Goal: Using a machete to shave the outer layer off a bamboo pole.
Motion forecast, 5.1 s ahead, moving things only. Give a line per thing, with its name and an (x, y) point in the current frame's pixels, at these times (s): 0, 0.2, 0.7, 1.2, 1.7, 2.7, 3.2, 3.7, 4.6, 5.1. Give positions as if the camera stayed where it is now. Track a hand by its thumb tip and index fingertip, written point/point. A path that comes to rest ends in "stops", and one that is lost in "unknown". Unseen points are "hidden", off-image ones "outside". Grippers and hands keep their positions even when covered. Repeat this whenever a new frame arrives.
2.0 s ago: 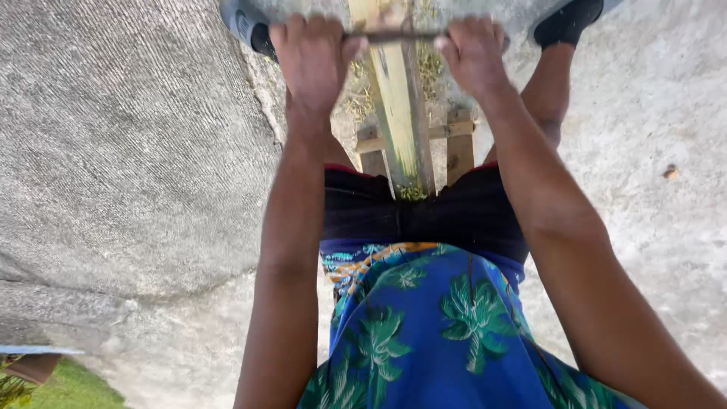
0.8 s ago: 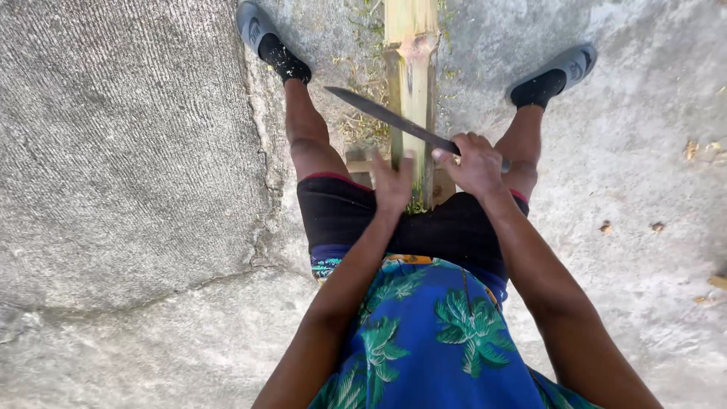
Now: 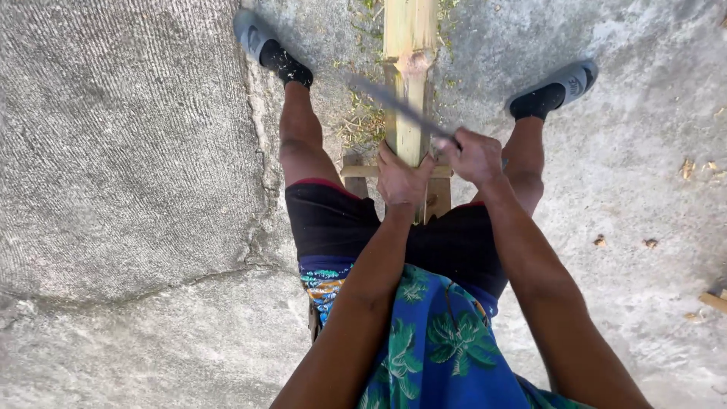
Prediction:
machete with long steel blade and dark handle: (416, 117) (407, 131) (411, 124) (400, 149) (441, 112) (461, 119) (461, 113) (439, 145) (459, 109) (424, 168)
left hand: (433, 158)/(378, 144) (430, 161)/(378, 146) (436, 169)/(382, 145) (426, 179)/(402, 148) (438, 180)/(401, 150) (444, 168)/(395, 146) (434, 202)/(391, 160) (430, 196)/(387, 155) (434, 207)/(392, 163) (433, 207)/(392, 165)
right hand: (440, 142)/(459, 147) (431, 152)/(452, 152) (437, 146)/(461, 144) (424, 163)/(446, 157) (457, 137)/(479, 148) (472, 143)/(489, 153) (468, 141)/(483, 151) (447, 160)/(465, 163) (465, 133)/(482, 147) (442, 181)/(463, 176)

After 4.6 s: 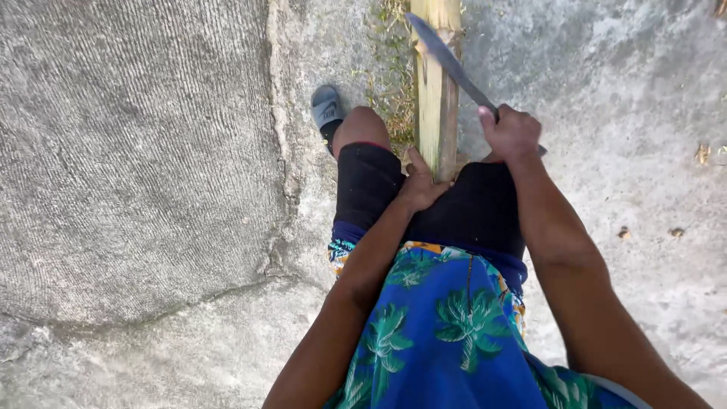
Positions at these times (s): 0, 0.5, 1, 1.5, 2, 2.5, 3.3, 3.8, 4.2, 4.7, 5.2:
machete with long steel blade and dark handle: (470, 87) (440, 147) (462, 66) (489, 53) (491, 95) (433, 158) (460, 97) (463, 87) (426, 130) (452, 91) (464, 96)
left hand: (452, 188)/(408, 149) (451, 188)/(408, 150) (453, 186)/(407, 148) (452, 189)/(407, 151) (447, 183)/(403, 144) (434, 187)/(413, 152) (439, 187)/(399, 149) (440, 183)/(399, 146) (447, 170)/(406, 138) (448, 146)/(396, 134) (449, 145)/(396, 138)
right hand: (477, 108)/(496, 123) (459, 156)/(479, 154) (475, 103)/(496, 112) (478, 93)/(494, 108) (504, 127)/(524, 138) (459, 154)/(472, 150) (471, 130)/(482, 134) (477, 124)/(484, 124) (465, 129)/(471, 129) (475, 128)/(483, 129) (480, 129)/(485, 125)

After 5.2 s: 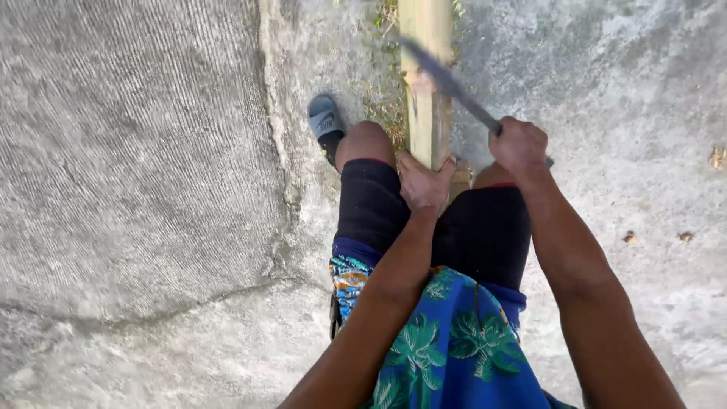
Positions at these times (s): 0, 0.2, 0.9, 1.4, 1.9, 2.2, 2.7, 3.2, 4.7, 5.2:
machete with long steel blade and dark handle: (469, 103) (447, 137) (467, 71) outside (440, 48) (451, 26) (441, 54) (467, 39) (493, 11) (481, 32)
right hand: (485, 138)/(491, 133) (485, 143)/(492, 138) (484, 98)/(505, 99) (502, 27)/(516, 47) (466, 43)/(489, 55) (476, 33)/(496, 54) (477, 51)/(495, 63) (494, 40)/(516, 59) (529, 39)/(555, 45) (509, 55)/(537, 68)

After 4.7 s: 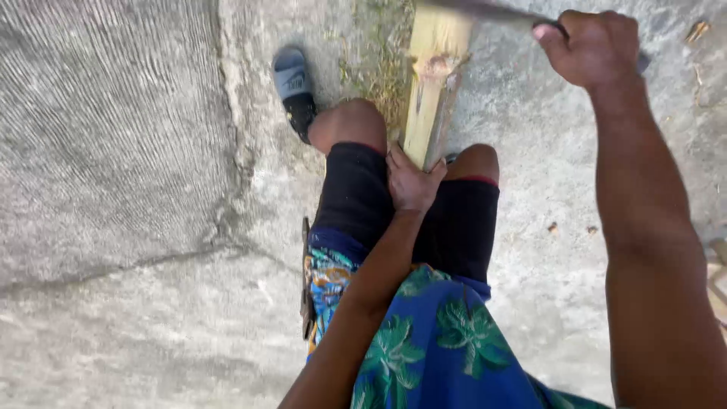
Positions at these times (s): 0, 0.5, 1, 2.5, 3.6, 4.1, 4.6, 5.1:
machete with long steel blade and dark handle: (511, 16) (495, 36) (498, 44) (466, 84) (463, 94) (413, 139) (443, 101) (436, 143)
right hand: (541, 56)/(562, 68) (519, 69)/(540, 87) (500, 66)/(514, 91) (479, 138)/(483, 138) (471, 135)/(474, 134) (459, 142)/(462, 137) (475, 134)/(487, 131) (477, 157)/(487, 154)

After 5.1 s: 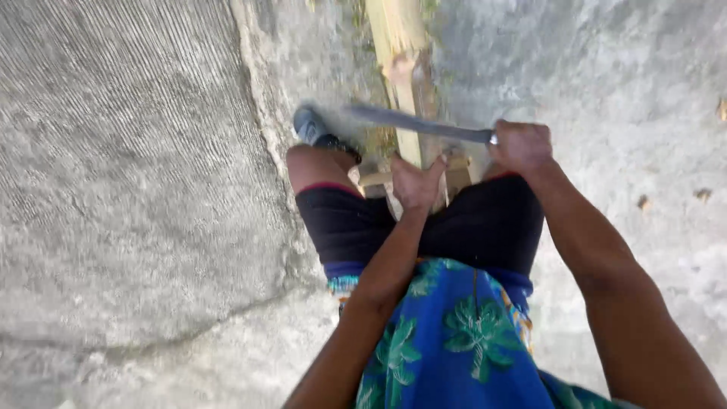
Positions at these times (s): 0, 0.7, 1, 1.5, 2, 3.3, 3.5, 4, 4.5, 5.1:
machete with long steel blade and dark handle: (445, 131) (414, 108) (423, 86) (439, 91) (420, 92) (413, 94) (422, 92) (422, 70) (420, 71) (419, 31)
left hand: (445, 152)/(395, 150) (443, 153)/(391, 146) (445, 152)/(388, 146) (440, 152)/(394, 149) (438, 146)/(395, 145) (354, 102)/(344, 103) (361, 103)/(348, 105) (360, 88)/(350, 87) (354, 83)/(345, 82) (474, 156)/(470, 147)
right hand: (492, 129)/(504, 123) (458, 123)/(466, 120) (462, 114)/(468, 113) (467, 118)/(473, 113) (462, 119)/(469, 114) (462, 79)/(481, 79) (474, 82)/(486, 75) (478, 84)/(482, 74) (474, 68)/(485, 66) (464, 33)/(473, 21)

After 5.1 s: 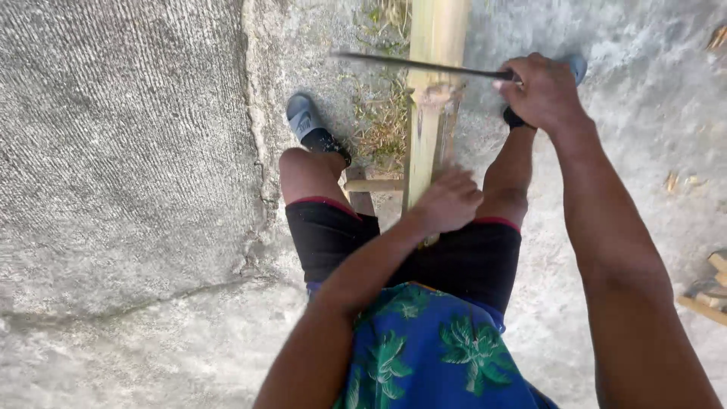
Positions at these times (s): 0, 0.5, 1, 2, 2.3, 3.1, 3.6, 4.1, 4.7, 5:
machete with long steel blade and dark handle: (454, 69) (473, 66) (492, 64) (478, 41) (474, 48) (417, 95) (426, 173) (449, 141) (438, 156) (438, 155)
left hand: (476, 205)/(474, 195) (466, 212)/(451, 208) (464, 210)/(447, 205) (460, 211)/(445, 203) (457, 213)/(443, 203) (455, 211)/(442, 200) (436, 229)/(434, 227) (350, 201)/(345, 199) (407, 224)/(400, 221) (428, 217)/(396, 183)
right hand: (496, 87)/(507, 77) (531, 46)/(544, 46) (538, 65)/(561, 64) (510, 56)/(536, 48) (480, 101)/(507, 94) (451, 121)/(475, 116) (468, 198)/(481, 191) (474, 176)/(484, 174) (471, 184)/(481, 177) (474, 177)/(479, 171)

